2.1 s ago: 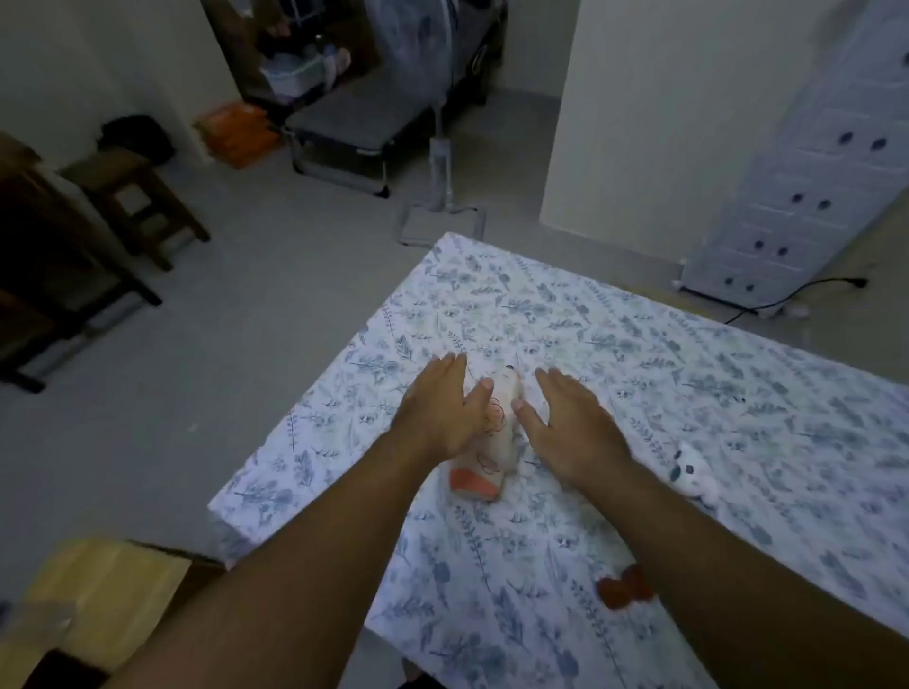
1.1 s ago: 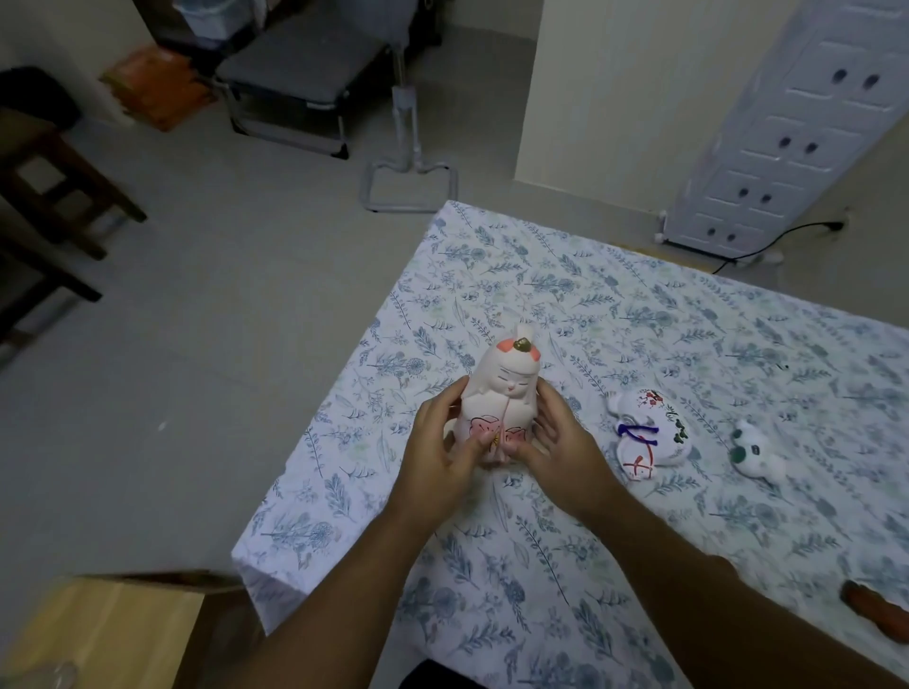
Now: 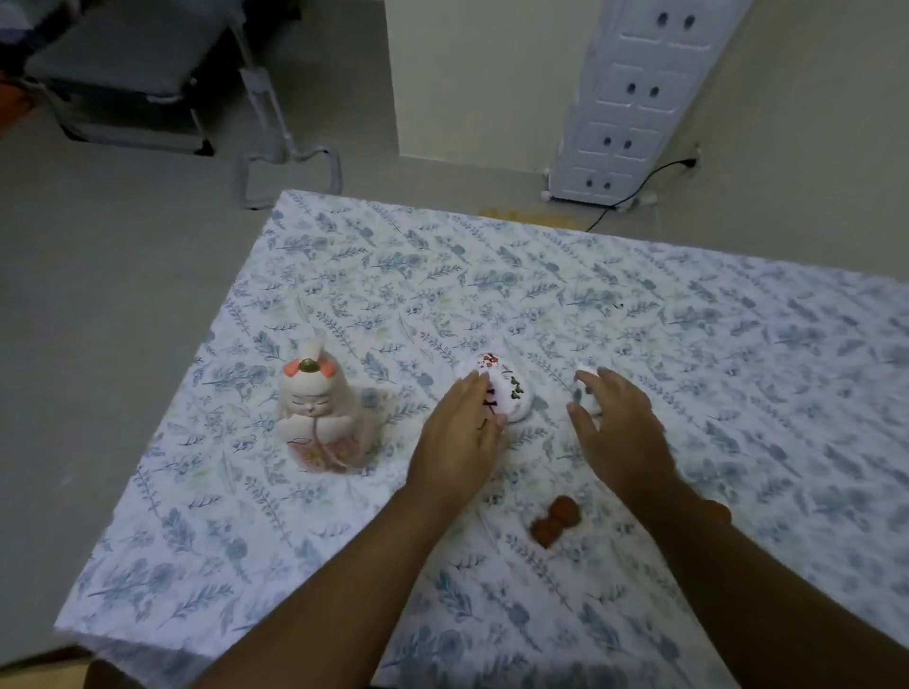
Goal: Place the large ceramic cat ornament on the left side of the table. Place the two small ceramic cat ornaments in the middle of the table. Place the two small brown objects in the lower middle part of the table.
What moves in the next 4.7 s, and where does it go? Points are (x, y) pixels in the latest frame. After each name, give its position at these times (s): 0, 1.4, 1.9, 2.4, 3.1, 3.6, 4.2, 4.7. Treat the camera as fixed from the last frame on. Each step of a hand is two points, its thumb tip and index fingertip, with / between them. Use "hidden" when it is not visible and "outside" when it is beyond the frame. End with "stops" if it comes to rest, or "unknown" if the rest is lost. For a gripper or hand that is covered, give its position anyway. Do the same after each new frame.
white ceramic cat with blue ribbon: (500, 389) (528, 374) (518, 374) stops
small brown figurine: (555, 521) (555, 521) (572, 514) (568, 516) (554, 482) (554, 488) stops
small brown figurine: (717, 511) (717, 511) (717, 511) (688, 512) (620, 478) (605, 486) (602, 493) (601, 494)
left hand: (499, 410)/(479, 371) (546, 405)/(529, 341) (586, 522)/(568, 469) (580, 535)/(577, 507) (566, 492)/(562, 463) (578, 510)/(564, 477) (575, 516)/(562, 499) (488, 500)/(456, 450)
right hand: (575, 403)/(586, 373) (574, 408)/(585, 364) (665, 527)/(680, 487) (676, 527)/(676, 484) (601, 490)/(607, 456) (589, 510)/(593, 470) (593, 512)/(594, 492) (528, 490)/(532, 437)

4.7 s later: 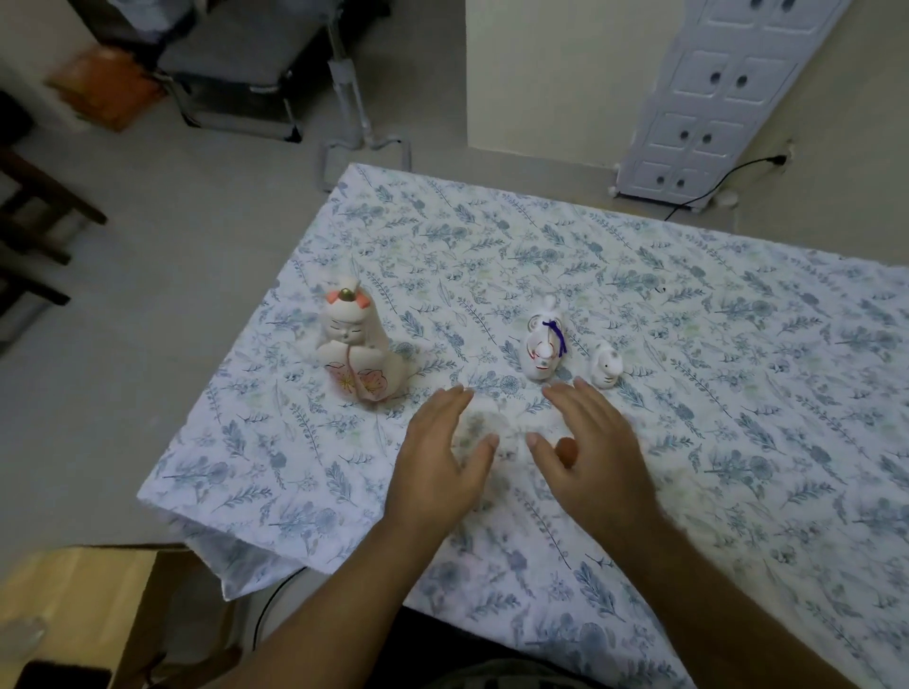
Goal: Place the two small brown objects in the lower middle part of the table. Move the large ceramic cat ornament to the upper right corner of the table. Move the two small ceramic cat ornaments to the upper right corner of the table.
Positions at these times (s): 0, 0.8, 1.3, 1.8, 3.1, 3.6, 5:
large cream and pink ceramic cat ornament: (358, 348) (367, 328) (727, 312) outside outside outside outside
white ceramic cat with blue ribbon: (545, 342) (545, 342) (545, 342) (545, 342) (545, 342) (545, 342) outside
tiny white ceramic cat: (606, 365) (606, 365) hidden hidden hidden hidden outside
left hand: (494, 437)/(470, 391) (340, 340)/(329, 290) (723, 299)/(725, 246) outside outside (751, 343)/(729, 314) outside
right hand: (532, 435)/(544, 391) (364, 369)/(365, 310) (703, 364)/(790, 291) outside outside (760, 370)/(789, 337) outside

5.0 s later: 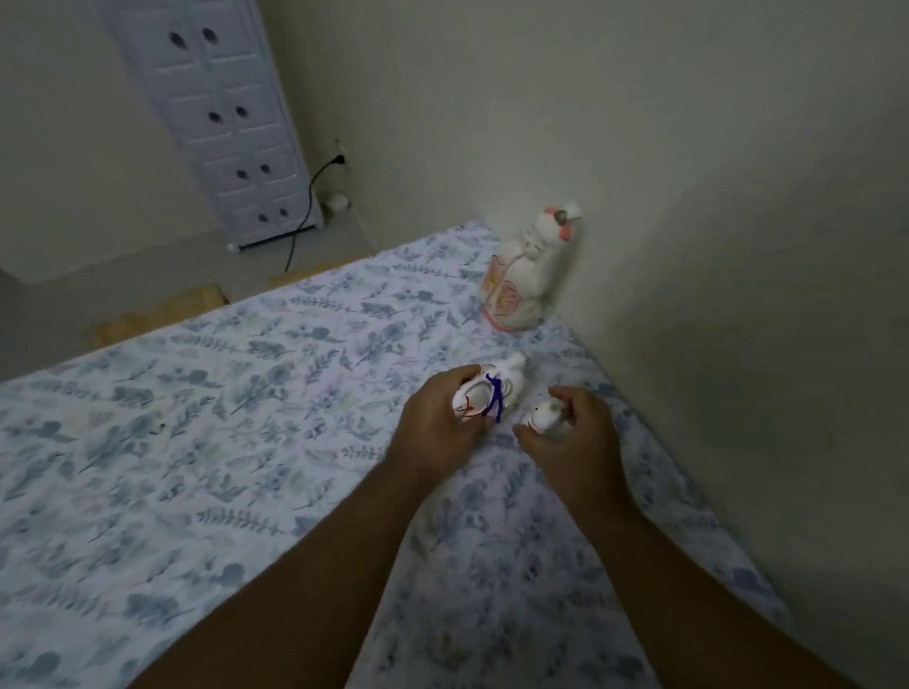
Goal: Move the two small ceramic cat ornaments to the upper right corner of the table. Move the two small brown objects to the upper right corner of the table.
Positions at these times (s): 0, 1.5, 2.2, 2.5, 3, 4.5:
white ceramic cat with blue ribbon: (489, 389) (537, 373) stops
tiny white ceramic cat: (545, 415) (564, 421) stops
small brown figurine: outside outside outside outside (366, 629) (618, 469)
small brown figurine: outside outside outside outside (442, 631) (658, 509)
left hand: (487, 418)/(487, 376) (480, 430)/(455, 378) outside outside (373, 644)/(385, 608) (619, 489)/(623, 438)
right hand: (514, 432)/(546, 397) (520, 445)/(566, 402) outside outside (435, 621)/(443, 589) (625, 514)/(642, 498)

